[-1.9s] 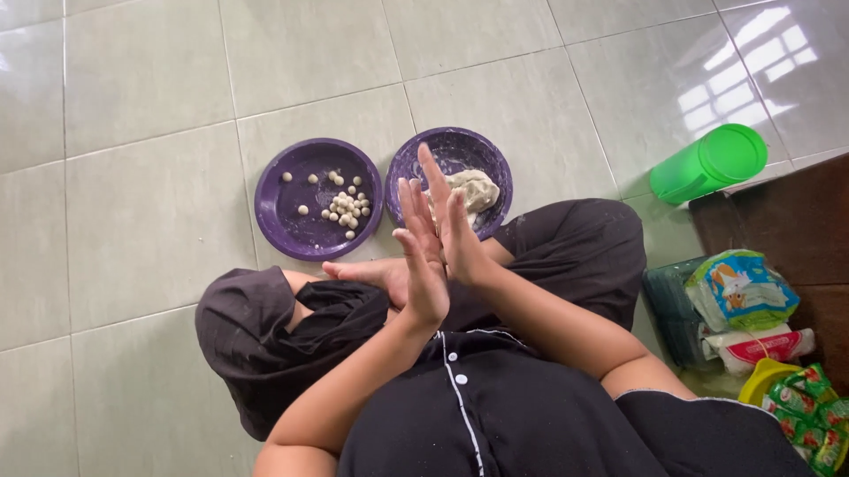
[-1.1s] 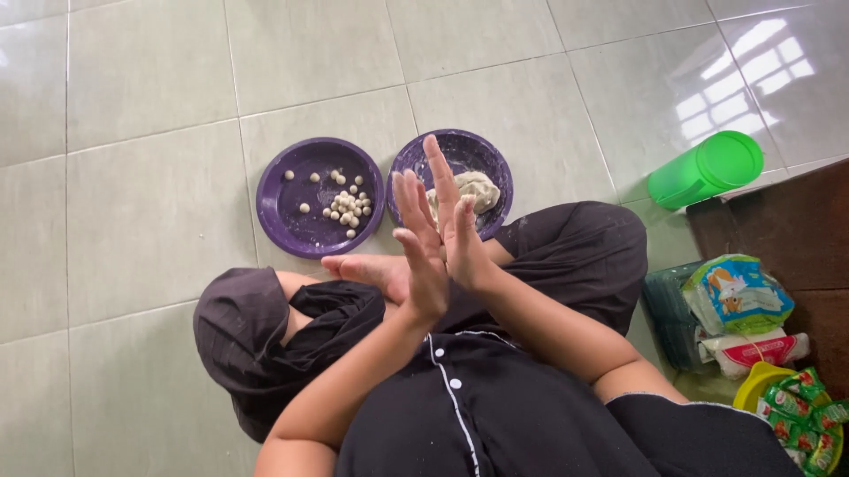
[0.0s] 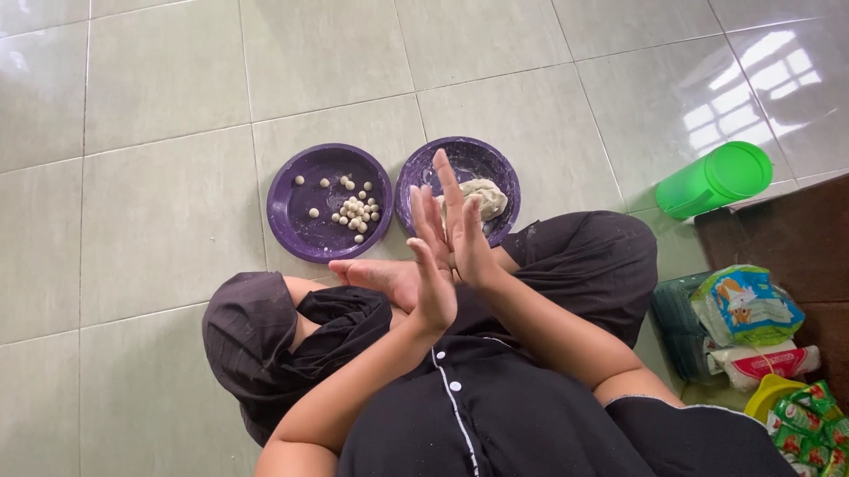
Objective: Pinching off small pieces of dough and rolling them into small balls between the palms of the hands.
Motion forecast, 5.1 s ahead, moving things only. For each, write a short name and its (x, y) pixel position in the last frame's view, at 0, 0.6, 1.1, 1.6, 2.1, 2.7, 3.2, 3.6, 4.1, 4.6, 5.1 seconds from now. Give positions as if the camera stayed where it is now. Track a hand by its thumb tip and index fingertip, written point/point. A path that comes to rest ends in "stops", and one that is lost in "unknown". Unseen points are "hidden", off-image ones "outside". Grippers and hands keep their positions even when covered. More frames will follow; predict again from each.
small dough ball: (452, 265) (433, 271) (436, 262) (371, 225) hidden hidden hidden hidden hidden hidden hidden
small dough ball: hidden hidden hidden hidden hidden hidden hidden (460, 216) (447, 228) (445, 240) hidden
left hand: (408, 244)/(417, 199) (375, 231)/(389, 184) (368, 242)/(367, 204) (310, 207)/(319, 195) (390, 210)/(370, 202) (422, 223)/(398, 200) (448, 222)/(452, 225) (459, 221)/(457, 219) (444, 229)/(446, 221) (413, 226)/(430, 215) (422, 221)/(403, 193)
right hand: (478, 202)/(440, 153) (464, 204)/(434, 171) (443, 209)/(420, 178) (364, 195)/(363, 171) (435, 203)/(434, 199) (472, 226)/(469, 216) (470, 217)/(468, 218) (468, 222)/(468, 219) (451, 226)/(456, 221) (435, 252)/(431, 238) (448, 220)/(440, 166)

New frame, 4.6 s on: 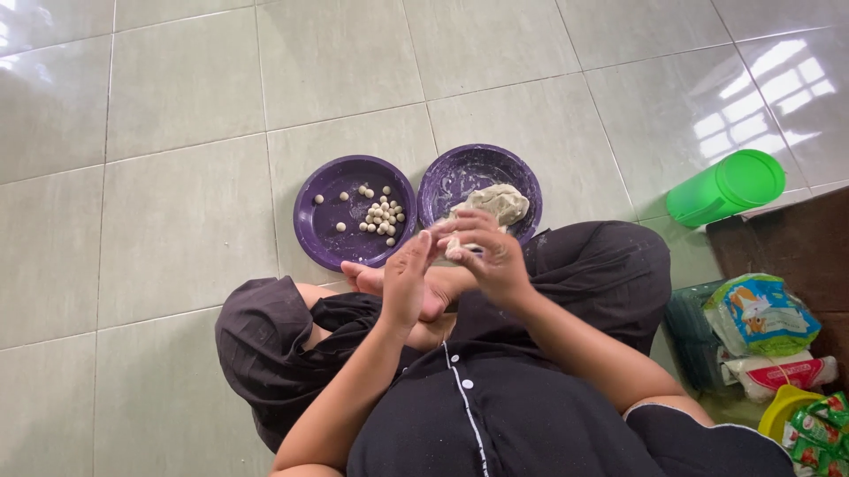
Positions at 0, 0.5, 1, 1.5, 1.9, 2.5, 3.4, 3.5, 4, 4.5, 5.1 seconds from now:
small dough ball: (452, 248) hidden hidden hidden hidden (460, 281) (466, 280) (463, 280) (447, 281) (451, 278) (455, 281)
left hand: (420, 234)/(437, 222) (429, 229)/(411, 201) (422, 236)/(410, 201) (394, 242)/(389, 194) (406, 251)/(409, 206) (420, 263)/(439, 217) (423, 269)/(434, 221) (419, 259)/(430, 212) (407, 256)/(416, 208) (410, 262)/(414, 211) (411, 258)/(410, 206)
right hand: (442, 259)/(438, 246) (455, 228)/(447, 174) (474, 230)/(444, 170) (451, 230)/(429, 173) (482, 214)/(453, 170) (486, 221)/(450, 172) (488, 225)/(452, 172) (462, 239)/(436, 182) (458, 246)/(426, 191) (469, 230)/(434, 182) (486, 242)/(436, 183)

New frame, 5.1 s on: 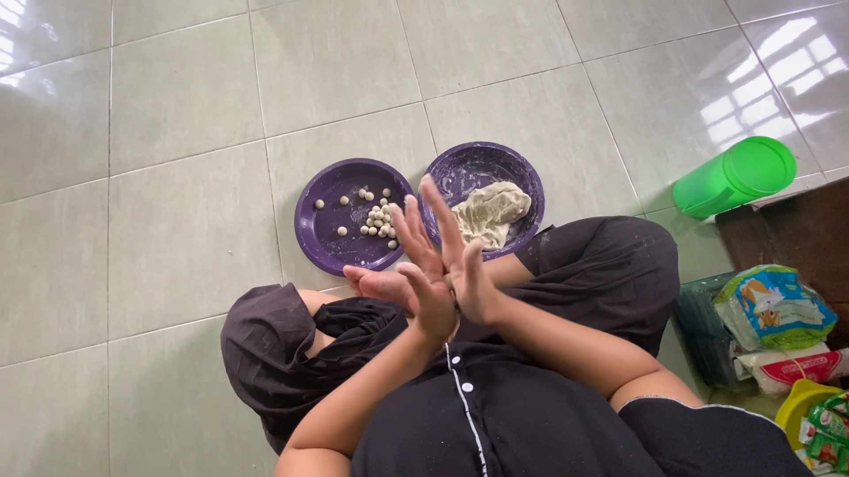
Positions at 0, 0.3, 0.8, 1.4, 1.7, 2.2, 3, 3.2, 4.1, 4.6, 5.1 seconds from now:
left hand: (405, 261)/(404, 208) (409, 265)/(404, 211) (409, 267)/(400, 212) (379, 261)/(385, 199) (389, 263)/(397, 205) (390, 264)/(399, 220) (387, 266)/(397, 238) (375, 264)/(388, 240) (356, 239)/(375, 234) (411, 230)/(398, 219) (450, 235)/(450, 236)
right hand: (477, 242)/(427, 185) (477, 228)/(433, 175) (483, 232)/(438, 175) (482, 222)/(441, 169) (471, 234)/(431, 176) (471, 231)/(436, 176) (450, 233)/(430, 180) (446, 246)/(412, 199) (427, 202)/(403, 217) (443, 205)/(438, 194) (467, 240)/(469, 238)

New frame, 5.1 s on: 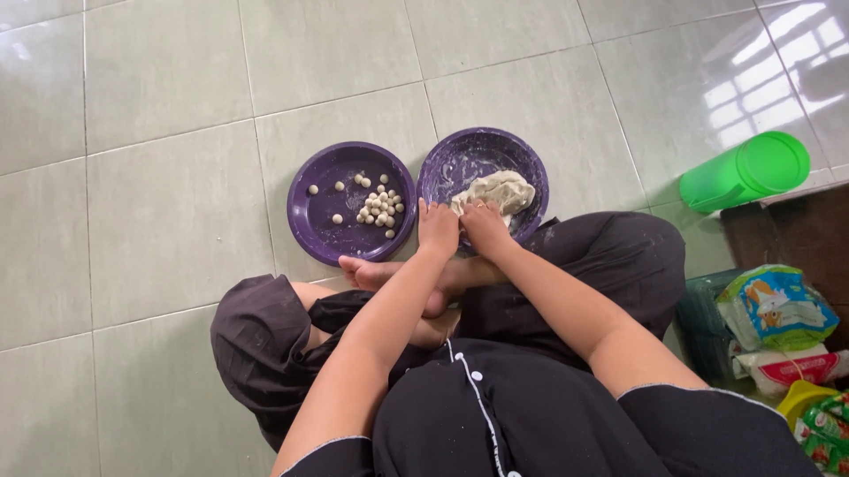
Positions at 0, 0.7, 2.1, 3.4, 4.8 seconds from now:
small dough ball: hidden (459, 220) (427, 273) hidden (452, 290)
left hand: (448, 224)/(449, 225) (456, 222)/(455, 222) (412, 226)/(420, 194) (406, 240)/(410, 193) (388, 249)/(400, 189)
right hand: (465, 230)/(467, 227) (465, 225)/(465, 224) (419, 274)/(425, 261) (460, 240)/(436, 182) (490, 210)/(452, 169)

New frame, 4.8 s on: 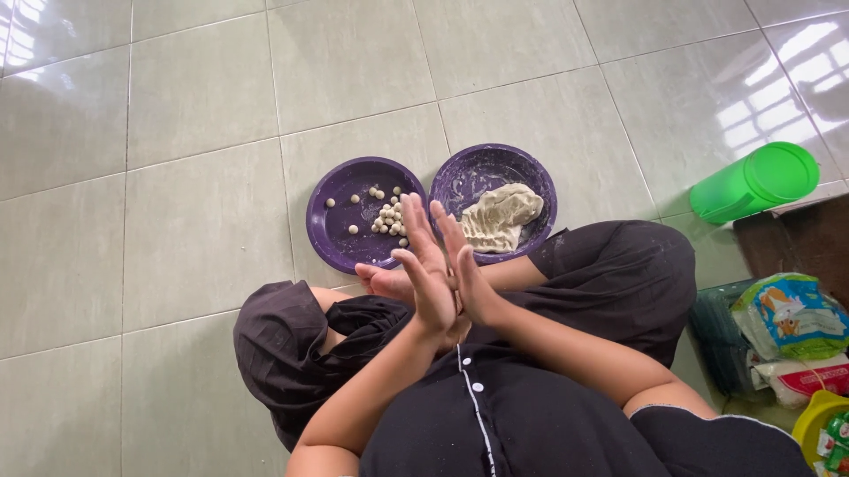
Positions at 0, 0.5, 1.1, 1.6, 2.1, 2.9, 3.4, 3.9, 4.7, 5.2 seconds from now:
small dough ball: (456, 297) (464, 288) hidden hidden (458, 286) (456, 288) (470, 282) (468, 281) (465, 280) hidden
right hand: (493, 219)/(458, 179) (484, 227)/(450, 185) (467, 240)/(437, 189) (446, 254)/(437, 204) (463, 241)/(445, 198) (462, 244)/(443, 199) (487, 222)/(459, 184) (463, 241)/(439, 195) (477, 226)/(458, 190) (463, 249)/(439, 198)

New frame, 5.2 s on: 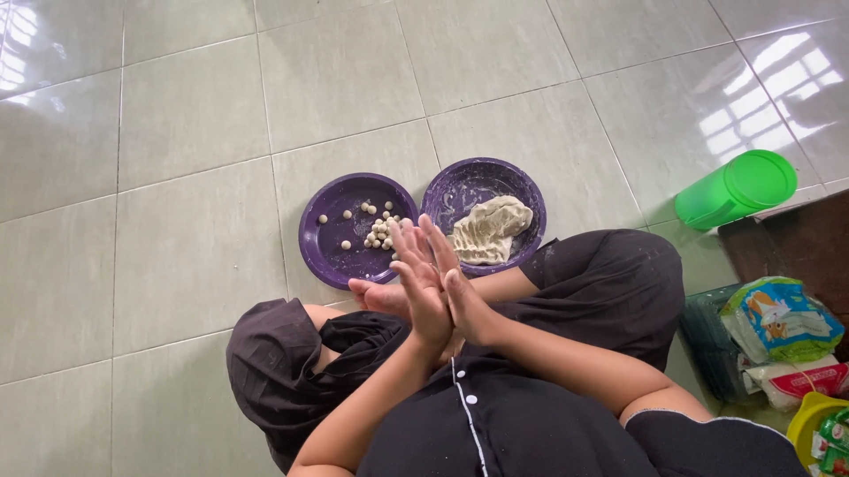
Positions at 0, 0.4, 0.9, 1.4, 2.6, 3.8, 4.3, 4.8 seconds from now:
small dough ball: hidden hidden hidden hidden hidden (445, 265) (416, 281) hidden
left hand: (405, 273)/(404, 225) (401, 272)/(403, 224) (394, 252)/(403, 232) (345, 223)/(342, 223) (452, 239)/(457, 239) (449, 274)/(445, 261) (383, 249)/(405, 222) (424, 254)/(412, 224)
right hand: (450, 262)/(427, 213) (450, 265)/(427, 219) (413, 259)/(413, 223) (378, 197)/(383, 174) (469, 235)/(472, 232) (443, 269)/(450, 249) (418, 281)/(424, 272) (436, 259)/(427, 232)

